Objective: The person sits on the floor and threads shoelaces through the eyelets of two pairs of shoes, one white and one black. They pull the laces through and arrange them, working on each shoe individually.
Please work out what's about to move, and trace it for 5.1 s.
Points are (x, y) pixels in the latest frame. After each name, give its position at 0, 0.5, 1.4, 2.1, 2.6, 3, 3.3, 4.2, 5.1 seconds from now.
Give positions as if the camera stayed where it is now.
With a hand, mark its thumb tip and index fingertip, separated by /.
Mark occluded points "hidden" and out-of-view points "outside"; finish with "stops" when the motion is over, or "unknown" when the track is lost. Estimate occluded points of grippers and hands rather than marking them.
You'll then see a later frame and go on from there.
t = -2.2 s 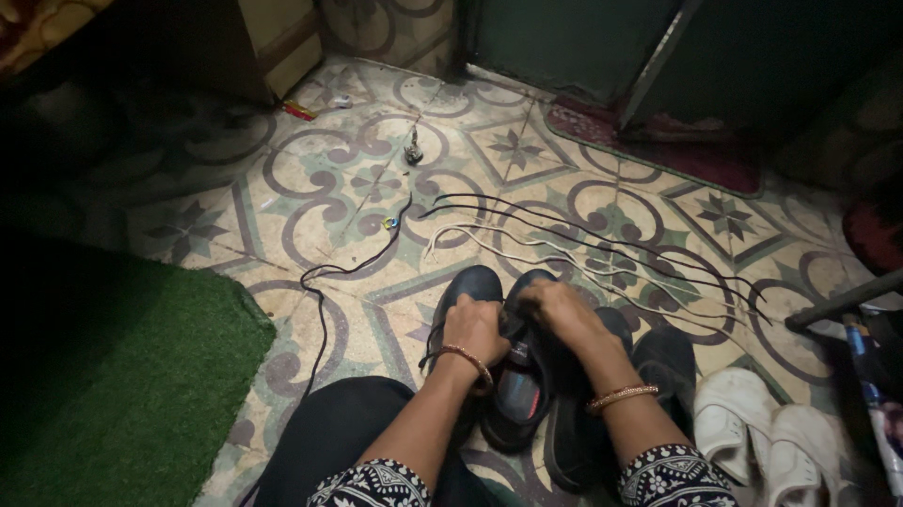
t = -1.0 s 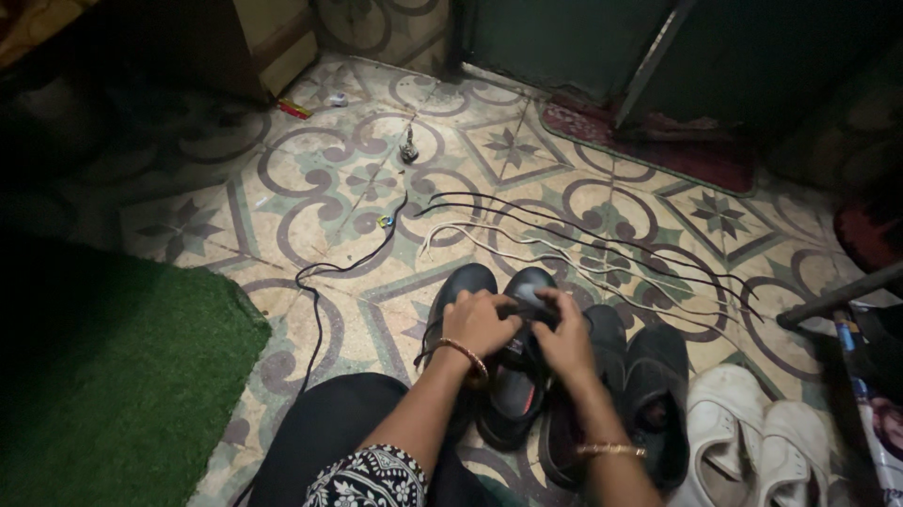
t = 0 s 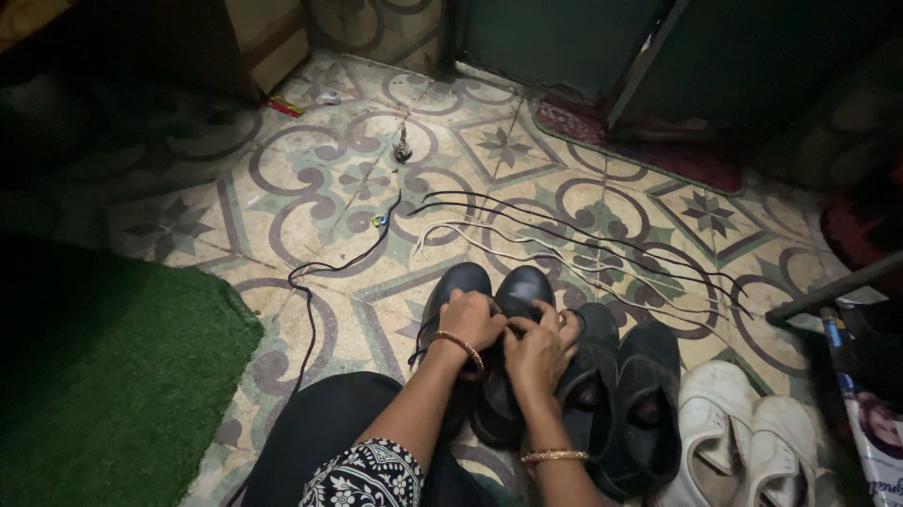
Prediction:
black shoelace: (508, 325) (510, 330) (510, 409) (516, 400) (501, 279) (437, 271) (451, 287) (578, 269) (530, 293)
left hand: (501, 321)/(496, 318) (501, 326)/(497, 308) (502, 331)/(493, 308) (504, 326)/(500, 288) (492, 237)/(497, 223) (370, 210)/(344, 196) (430, 221)/(414, 187) (498, 282)/(490, 268) (516, 338)/(511, 327)
right hand: (504, 336)/(509, 326) (506, 337)/(508, 338) outside/(532, 503) outside outside/(542, 506) (536, 416)/(545, 394) (514, 351)/(535, 329) (702, 242)/(696, 236) (552, 326)/(543, 310)

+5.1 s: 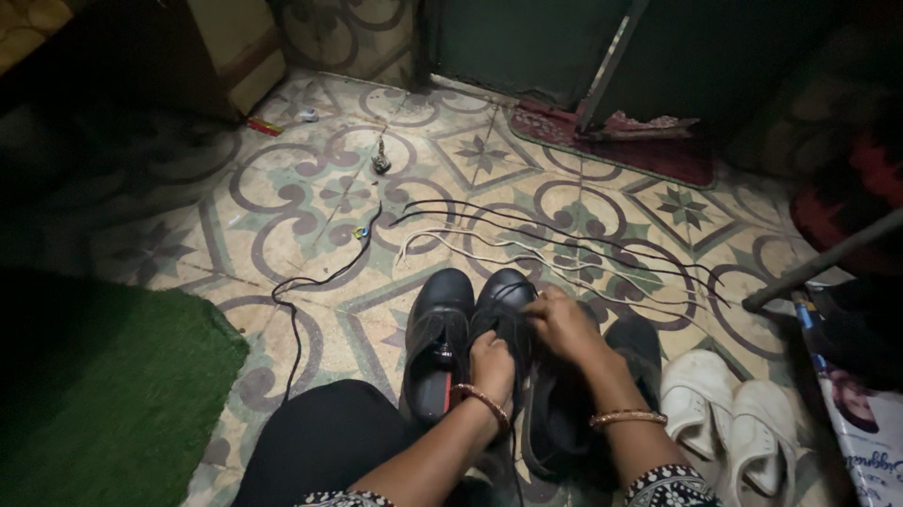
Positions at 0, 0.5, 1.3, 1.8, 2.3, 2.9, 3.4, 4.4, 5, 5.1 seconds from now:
black leather shoe: (504, 338) (504, 340) (502, 339) (499, 334) (494, 347) (491, 358) stops
black shoelace: (511, 293) (512, 293) (512, 297) (507, 327) (503, 399) (500, 395) (501, 393) (516, 389) (512, 379) (514, 379)
left hand: (501, 338)/(496, 327) (499, 327)/(513, 329) (498, 332)/(496, 345) (512, 363)/(501, 357) (502, 410)/(496, 410) (468, 348)/(455, 333) (455, 338)/(456, 334) (469, 336)/(467, 319) stops
right hand: (534, 324)/(525, 309) (527, 332)/(515, 316) (522, 332)/(512, 316) (527, 363)/(501, 334) (503, 397)/(490, 384) (532, 451)/(553, 467) (549, 459)/(566, 471) (587, 414)/(571, 405) (584, 377)/(563, 365) (595, 372)/(573, 370)

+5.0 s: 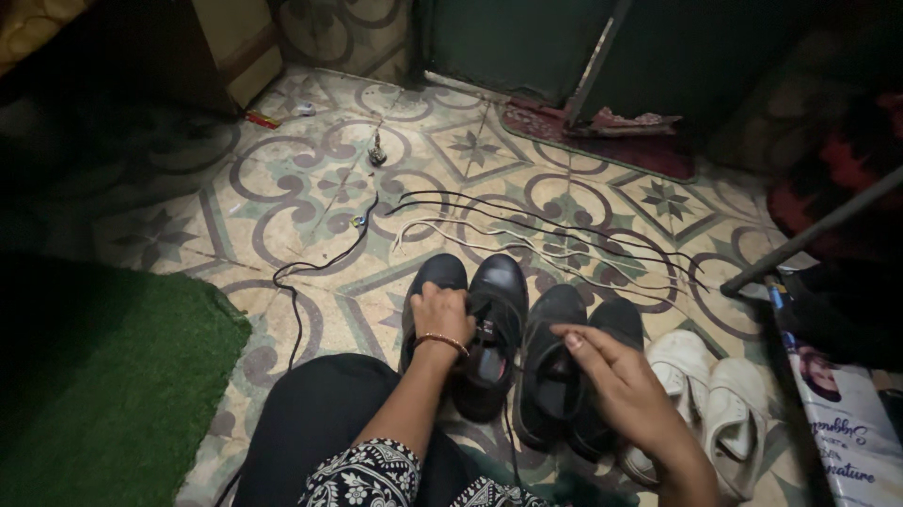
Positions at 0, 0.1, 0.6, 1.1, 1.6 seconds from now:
black shoelace: (508, 352) (510, 352) (506, 355) (512, 337) (521, 292)
right hand: (574, 342)/(555, 334) (584, 338)/(565, 339) (567, 379)/(537, 377) (592, 319)/(571, 295) (573, 251)/(561, 241)

